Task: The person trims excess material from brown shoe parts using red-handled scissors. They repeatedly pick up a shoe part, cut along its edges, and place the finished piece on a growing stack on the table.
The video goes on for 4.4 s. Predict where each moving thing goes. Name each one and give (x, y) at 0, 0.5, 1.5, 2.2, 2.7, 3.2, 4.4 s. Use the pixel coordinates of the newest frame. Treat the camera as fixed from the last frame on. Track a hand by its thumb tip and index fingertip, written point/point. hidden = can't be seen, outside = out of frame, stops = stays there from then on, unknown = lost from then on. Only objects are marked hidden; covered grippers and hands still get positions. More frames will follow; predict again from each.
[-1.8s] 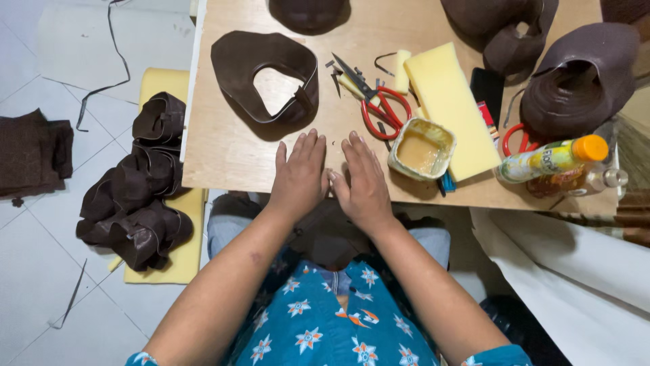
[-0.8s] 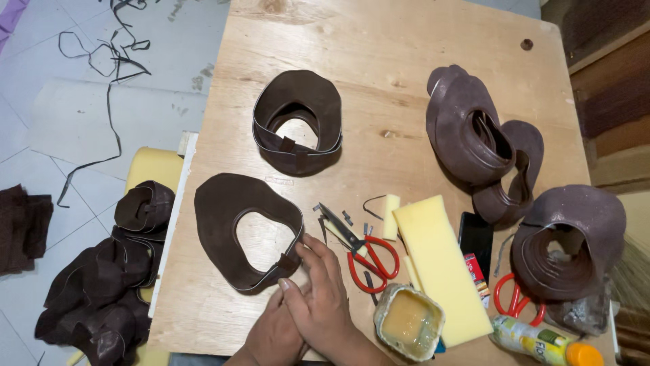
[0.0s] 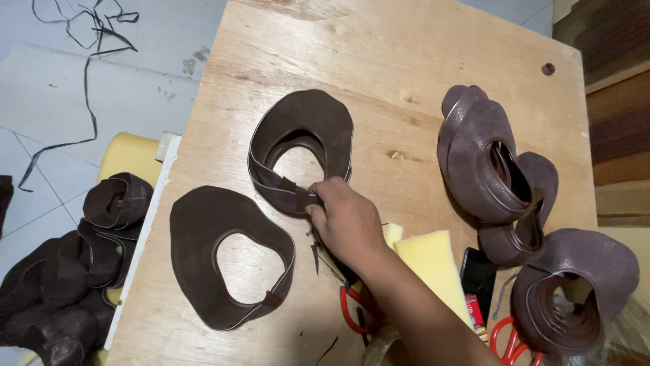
nested pair of brown shoe uppers: (301, 150) (312, 198) (314, 228) (285, 276) (293, 304) (278, 312) (359, 157)
left hand: (282, 286)/(278, 265) (307, 347)/(317, 324) (221, 358)/(204, 320) (243, 363)/(254, 323) outside/(246, 338) outside/(240, 322) (173, 315)/(131, 297)
right hand: (311, 210)/(315, 194) (318, 269)/(323, 252) (303, 306)/(328, 267) outside outside (300, 362)/(287, 339) (345, 216)/(339, 207)

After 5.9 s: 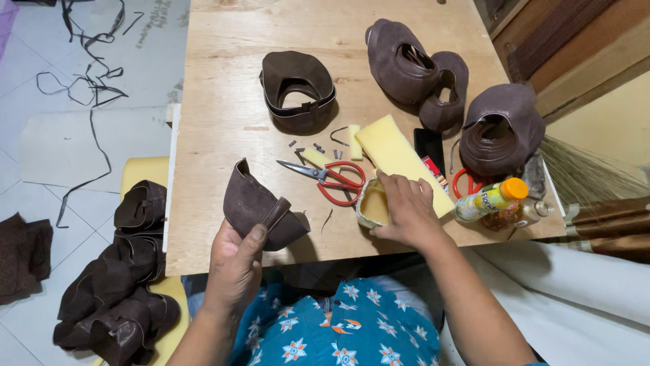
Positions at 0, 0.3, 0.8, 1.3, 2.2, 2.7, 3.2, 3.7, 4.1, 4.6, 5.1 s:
brown leather shoe upper: (261, 208) (253, 201) (249, 194) (251, 196) (256, 191) (259, 194) (261, 195) (261, 194) stops
red-handled scissors: (327, 177) (327, 177) (327, 177) (322, 175) (325, 245) (327, 249) stops
plastic tub of glue: (375, 204) (365, 143) (344, 112) stops
left hand: (263, 228)/(263, 201) (273, 225)/(264, 198) (276, 223)/(261, 192) (278, 220)/(261, 189) (275, 206)/(268, 180) (276, 205)/(269, 181) (279, 208)/(272, 181) (281, 210)/(276, 184) (286, 214)/(283, 186) (277, 209)/(265, 177) (276, 212)/(266, 183)
right hand: (375, 235)/(382, 171) (355, 172)/(380, 116) (337, 138)/(359, 85) (343, 191)/(343, 180) (330, 261)/(321, 252) (333, 258)/(322, 261) (340, 261)/(322, 266) (337, 259)/(321, 266) (338, 258)/(322, 264) (338, 259)/(321, 266) (339, 257)/(321, 272)

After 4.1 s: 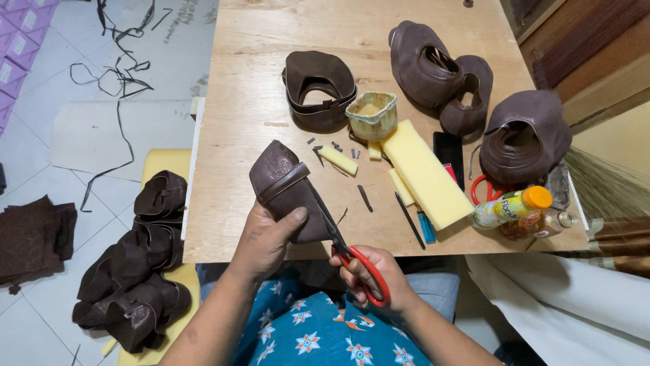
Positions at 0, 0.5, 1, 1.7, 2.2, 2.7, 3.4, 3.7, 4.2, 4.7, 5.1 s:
brown leather shoe upper: (287, 189) (287, 185) (284, 186) (271, 187) (295, 184) (273, 184) (282, 193) (289, 200) (291, 202) (293, 204) (297, 204)
red-handled scissors: (345, 252) (345, 252) (343, 251) (356, 244) (339, 209) (343, 218) (339, 242) stops
left hand: (304, 212)/(302, 184) (296, 206)/(286, 174) (295, 209)/(286, 180) (263, 193)/(267, 170) (312, 213)/(314, 198) (286, 195)/(284, 180) (288, 200)/(283, 184) (294, 202)/(289, 183) (296, 204)/(292, 182) (304, 211)/(293, 182) (311, 217)/(299, 184)
right hand: (353, 259)/(335, 263) (352, 259)/(334, 265) (354, 258)/(334, 272) (349, 258)/(342, 253) (326, 222)/(341, 199) (339, 244)/(334, 219) (336, 257)/(334, 255) (343, 254)/(333, 254) (342, 252)/(334, 257) stops

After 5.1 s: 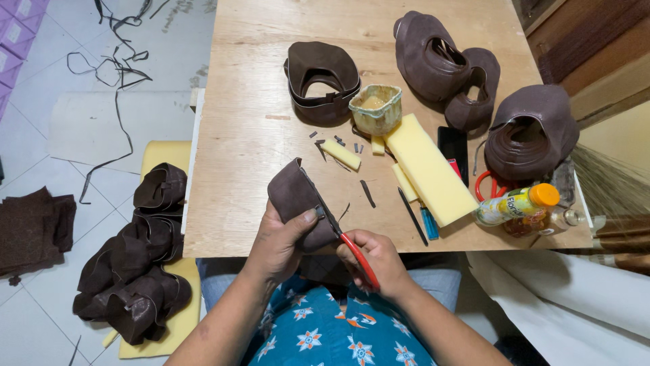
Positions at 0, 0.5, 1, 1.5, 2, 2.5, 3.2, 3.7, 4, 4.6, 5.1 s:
brown leather shoe upper: (300, 201) (293, 199) (298, 202) (299, 202) (282, 188) (287, 187) (285, 185) (286, 156) (290, 156) (299, 91) (320, 58)
red-handled scissors: (344, 238) (342, 240) (342, 237) (340, 239) (348, 233) (342, 234) (341, 219) (342, 211) (343, 212) (351, 215) (351, 215)
left hand: (313, 215)/(302, 181) (304, 211)/(295, 178) (308, 216)/(300, 182) (308, 217)/(301, 181) (295, 199)/(288, 172) (305, 196)/(295, 169) (289, 196)/(288, 166) (305, 211)/(307, 195) (296, 216)/(301, 199) (285, 200)/(272, 174) (276, 193)/(272, 177)
right hand: (340, 249)/(337, 251) (339, 251)/(336, 250) (339, 247)/(339, 256) (337, 247)/(338, 259) (344, 251)/(337, 237) (339, 252)/(334, 244) (339, 233)/(347, 229) (346, 225)/(355, 212) (350, 226)/(358, 214) (309, 134)/(308, 130) (323, 113)/(322, 95)

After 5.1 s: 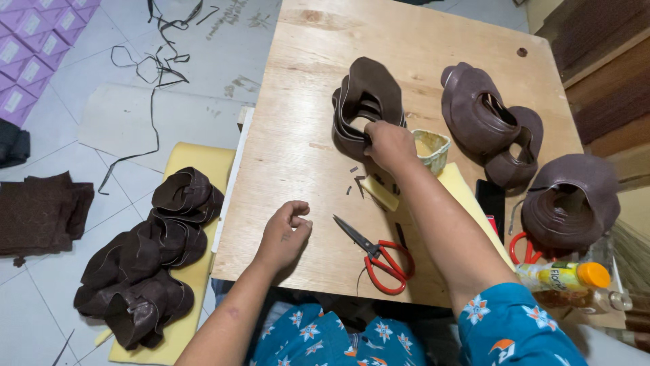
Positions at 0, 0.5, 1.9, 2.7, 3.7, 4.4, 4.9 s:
brown leather shoe upper: (370, 97) (356, 92) stops
large bundle of brown shoe uppers: (171, 242) (171, 242) (149, 234) (160, 236) (223, 113) (277, 120) (277, 120)
left hand: (309, 224)/(306, 207) (315, 220)/(311, 203) (181, 233)/(165, 231) (203, 241)/(172, 228) (227, 184)/(236, 175) (177, 171)/(159, 163) (210, 211)/(181, 190)
right hand: (366, 151)/(368, 133) (314, 171)/(317, 153) (315, 194)/(313, 172) (325, 202)/(329, 178) (302, 187)/(304, 160) (314, 192)/(307, 172) (322, 210)/(321, 196)

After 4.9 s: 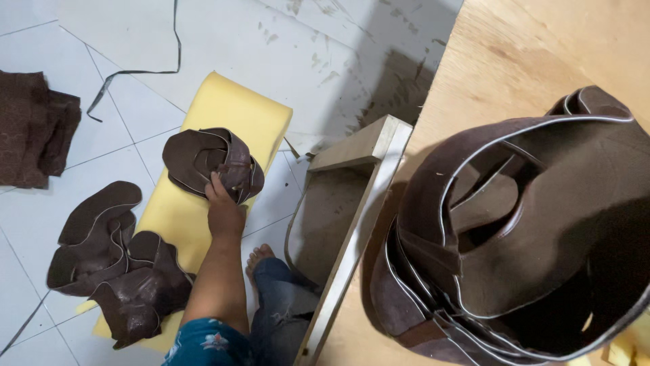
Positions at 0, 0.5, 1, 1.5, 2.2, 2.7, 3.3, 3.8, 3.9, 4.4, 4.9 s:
small bundle of brown shoe uppers: (214, 165) (214, 168) (215, 170) (211, 221) outside outside outside hidden hidden hidden hidden
left hand: (245, 200)/(210, 163) (248, 203)/(220, 176) (242, 190)/(230, 179) (262, 328)/(240, 325) outside outside outside unknown
right hand: (455, 326)/(458, 302) (464, 340)/(468, 311) (454, 317)/(459, 285) (461, 301)/(489, 256) outside outside outside outside outside outside outside

